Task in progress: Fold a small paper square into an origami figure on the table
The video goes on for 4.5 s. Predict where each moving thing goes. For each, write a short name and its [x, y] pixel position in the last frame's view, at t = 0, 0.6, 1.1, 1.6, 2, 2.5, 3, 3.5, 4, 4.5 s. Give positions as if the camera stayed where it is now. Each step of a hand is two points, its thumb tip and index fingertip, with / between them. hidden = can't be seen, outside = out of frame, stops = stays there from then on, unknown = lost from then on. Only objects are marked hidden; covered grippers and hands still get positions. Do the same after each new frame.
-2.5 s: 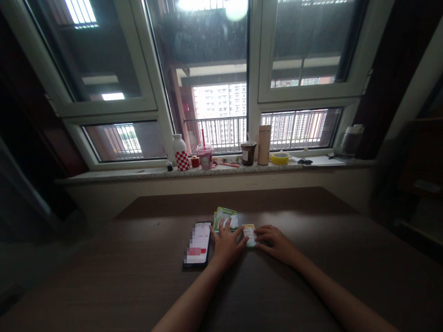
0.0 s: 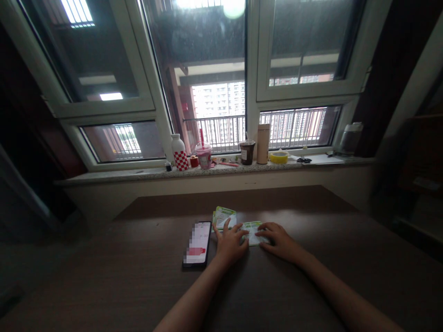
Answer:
left hand: [249, 240]/[250, 233] [254, 246]/[251, 237] [251, 237]/[250, 238] [248, 234]/[250, 227] [250, 236]/[251, 235] [249, 236]/[251, 234] [251, 237]/[253, 233] [254, 242]/[257, 239] [250, 240]/[252, 238] [251, 240]/[253, 240]
right hand: [261, 244]/[255, 236] [261, 248]/[256, 238] [262, 237]/[259, 236] [261, 233]/[258, 233] [261, 237]/[259, 234] stops

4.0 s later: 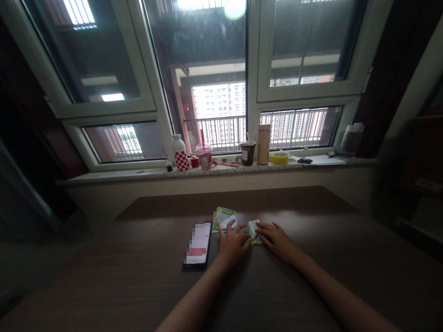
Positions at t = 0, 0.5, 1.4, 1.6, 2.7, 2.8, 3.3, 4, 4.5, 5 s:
left hand: [251, 241]/[253, 238] [252, 241]/[254, 241] [249, 239]/[251, 237] [249, 239]/[251, 236] [251, 235]/[250, 228] stops
right hand: [261, 238]/[254, 232] [259, 238]/[253, 233] [259, 239]/[252, 233] [259, 239]/[252, 232] [259, 239]/[252, 233] [259, 239]/[251, 233] [259, 239]/[251, 232] [259, 239]/[252, 233] [259, 239]/[251, 232] [259, 226]/[257, 227]

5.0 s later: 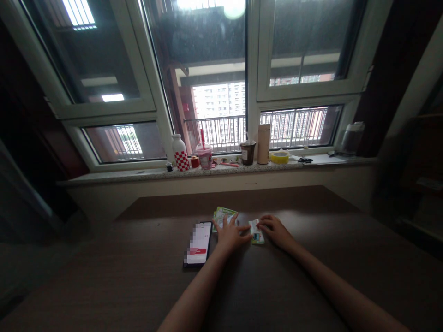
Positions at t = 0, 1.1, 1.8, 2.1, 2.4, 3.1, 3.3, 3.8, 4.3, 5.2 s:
right hand: [259, 226]/[257, 226] [262, 232]/[259, 228] [264, 243]/[258, 228] [264, 243]/[259, 228] [264, 243]/[259, 228] [264, 231]/[259, 230] [262, 230]/[258, 227] [262, 227]/[257, 221] [263, 227]/[258, 225] [262, 230]/[259, 225]

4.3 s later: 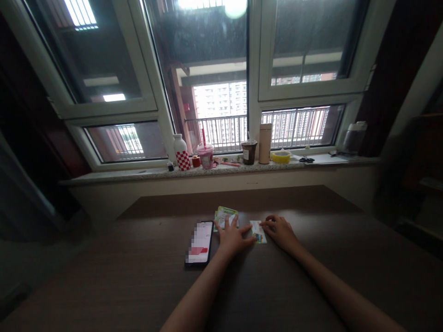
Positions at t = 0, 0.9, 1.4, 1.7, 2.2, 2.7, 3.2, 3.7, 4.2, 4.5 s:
right hand: [264, 227]/[259, 224] [263, 230]/[260, 224] [265, 238]/[260, 224] [266, 242]/[261, 225] [268, 231]/[263, 228] [267, 232]/[263, 230] [264, 225]/[260, 223] [264, 226]/[260, 220] [263, 227]/[259, 223] [264, 230]/[260, 224]

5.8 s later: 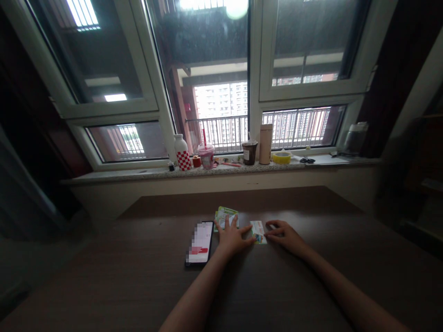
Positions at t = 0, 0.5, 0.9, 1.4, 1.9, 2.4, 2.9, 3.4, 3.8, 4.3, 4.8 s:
right hand: [267, 235]/[265, 234] [266, 230]/[263, 229] [266, 227]/[262, 223] [266, 226]/[261, 220] [264, 230]/[261, 229] [264, 237]/[261, 229] [266, 249]/[261, 229] [265, 244]/[261, 236] [260, 240]/[256, 234] [261, 234]/[259, 233] [260, 228]/[257, 223]

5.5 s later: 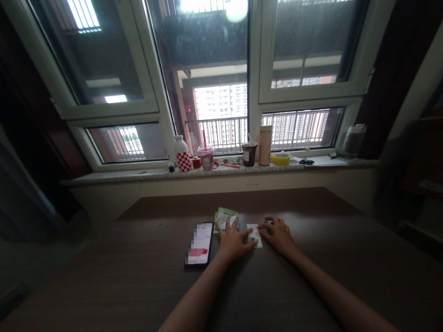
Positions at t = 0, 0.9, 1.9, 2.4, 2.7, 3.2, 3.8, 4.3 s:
left hand: [259, 243]/[253, 230] [258, 243]/[252, 229] [258, 242]/[252, 229] [258, 242]/[252, 229] [258, 242]/[253, 228] [257, 242]/[253, 229] [251, 236]/[249, 229] [250, 238]/[249, 232]
right hand: [261, 231]/[259, 228] [262, 248]/[259, 228] [264, 241]/[262, 239] [263, 232]/[260, 230] [263, 230]/[258, 224] [263, 232]/[259, 220] [264, 235]/[257, 230] [263, 236]/[260, 235]

